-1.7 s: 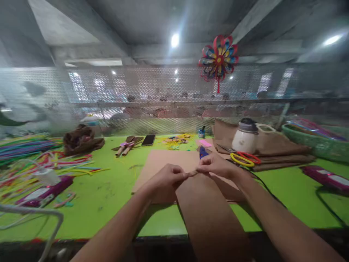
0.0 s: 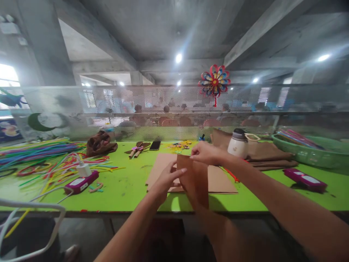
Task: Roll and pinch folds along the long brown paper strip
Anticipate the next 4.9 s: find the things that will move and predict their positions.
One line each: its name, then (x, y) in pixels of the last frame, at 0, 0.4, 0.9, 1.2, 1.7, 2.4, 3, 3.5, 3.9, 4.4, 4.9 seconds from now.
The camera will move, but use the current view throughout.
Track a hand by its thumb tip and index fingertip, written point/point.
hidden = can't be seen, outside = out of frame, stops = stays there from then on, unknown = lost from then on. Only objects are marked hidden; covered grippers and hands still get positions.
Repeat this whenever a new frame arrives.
long brown paper strip: (201, 205) (195, 219) (194, 228) (197, 226) (195, 217) (195, 215) (195, 219) (199, 222) (199, 217) (192, 217) (196, 206)
left hand: (186, 172)/(185, 165) (184, 198)/(182, 180) (185, 177)/(187, 179) (183, 180)/(184, 182) (182, 181)/(183, 184) (178, 184)/(180, 186) (179, 183)/(178, 187) (191, 178)/(185, 184) (192, 176)/(183, 180) (190, 175)/(185, 180) (190, 173)/(188, 179)
right hand: (193, 159)/(195, 162) (191, 167)/(192, 172) (191, 177)/(190, 180) (193, 180)/(194, 183) (195, 180)/(196, 184) (202, 184)/(202, 187) (199, 186)/(199, 187) (201, 183)/(200, 185) (201, 181)/(200, 183) (194, 176)/(193, 173) (193, 172)/(198, 178)

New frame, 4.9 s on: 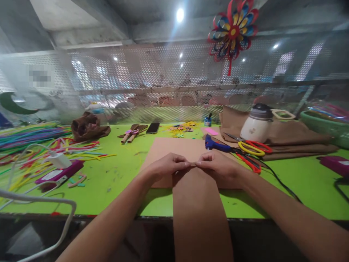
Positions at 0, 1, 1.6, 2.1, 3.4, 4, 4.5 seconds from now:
long brown paper strip: (200, 213) (200, 223) (199, 219) (198, 219) (201, 210) (205, 209) (202, 207)
left hand: (192, 167)/(189, 172) (186, 169)/(186, 169) (181, 169)/(181, 173) (178, 171)/(177, 173) (192, 167)/(182, 172) (192, 165)/(187, 171) (187, 166)/(190, 168)
right hand: (196, 165)/(202, 172) (192, 168)/(192, 170) (198, 169)/(199, 173) (203, 172)/(203, 175) (203, 159)/(200, 161) (199, 161)/(204, 167) (203, 161)/(198, 164)

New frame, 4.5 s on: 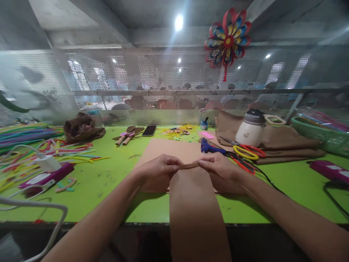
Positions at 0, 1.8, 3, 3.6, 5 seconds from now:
long brown paper strip: (196, 213) (203, 237) (216, 225) (210, 229) (219, 227)
left hand: (183, 169)/(185, 172) (178, 164)/(181, 172) unknown
right hand: (198, 165)/(193, 168) (205, 186)/(208, 193) (192, 173)/(191, 175) (190, 172)/(189, 175) (192, 172)/(193, 177)

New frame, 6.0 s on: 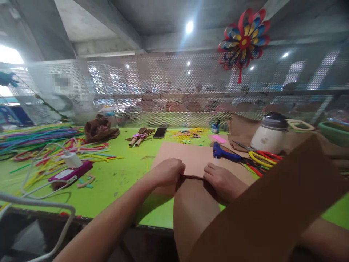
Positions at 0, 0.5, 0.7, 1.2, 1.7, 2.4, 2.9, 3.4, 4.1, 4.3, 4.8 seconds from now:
long brown paper strip: (224, 237) (195, 206) (192, 198) (193, 195) (191, 197) (196, 217) (199, 218) (199, 219) (202, 219) stops
left hand: (177, 174)/(180, 177) (181, 178)/(181, 179) (183, 170)/(182, 172) (192, 170)/(185, 178) (195, 170)/(188, 176) (201, 173)/(194, 178) (201, 174)/(197, 178) (203, 178)/(198, 185) (206, 177)/(202, 182) (206, 178)/(203, 182) (205, 181)/(199, 187)
right hand: (208, 182)/(207, 185) (205, 181)/(205, 184) (205, 181)/(203, 183) (205, 178)/(204, 181) (205, 175)/(204, 176) (211, 177)/(202, 169) (208, 174)/(216, 182) (209, 176)/(212, 185) (209, 178)/(206, 181) (208, 178)/(207, 182) (208, 180)/(211, 188)

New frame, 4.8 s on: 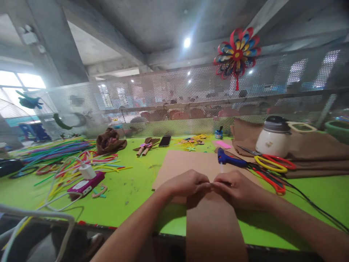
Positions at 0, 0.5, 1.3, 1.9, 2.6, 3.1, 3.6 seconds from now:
long brown paper strip: (213, 227) (213, 225) (219, 229) (224, 229) (227, 225) (225, 236) (243, 234)
left hand: (212, 187)/(207, 193) (207, 185)/(200, 191) (205, 188)/(198, 192) (202, 185)/(197, 190) (201, 180)/(198, 184) (204, 185)/(207, 187) (201, 179)/(200, 183)
right hand: (215, 185)/(218, 194) (217, 181)/(222, 191) (219, 183)/(225, 189) (220, 179)/(224, 182) (226, 165)/(220, 167) (215, 189)/(204, 182) (210, 172)/(215, 173)

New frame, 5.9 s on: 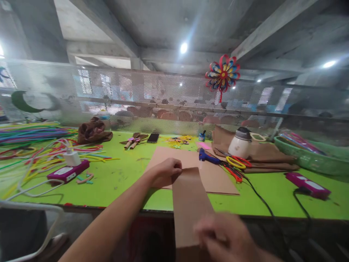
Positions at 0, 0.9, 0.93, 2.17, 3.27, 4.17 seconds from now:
long brown paper strip: (192, 210) (187, 212) (188, 213) (188, 220) (183, 215) (185, 212)
right hand: (174, 249)/(171, 241) (190, 174)/(189, 176) (190, 174)/(189, 176) (191, 173)/(190, 176) (194, 177)/(197, 181) (194, 177)/(195, 181)

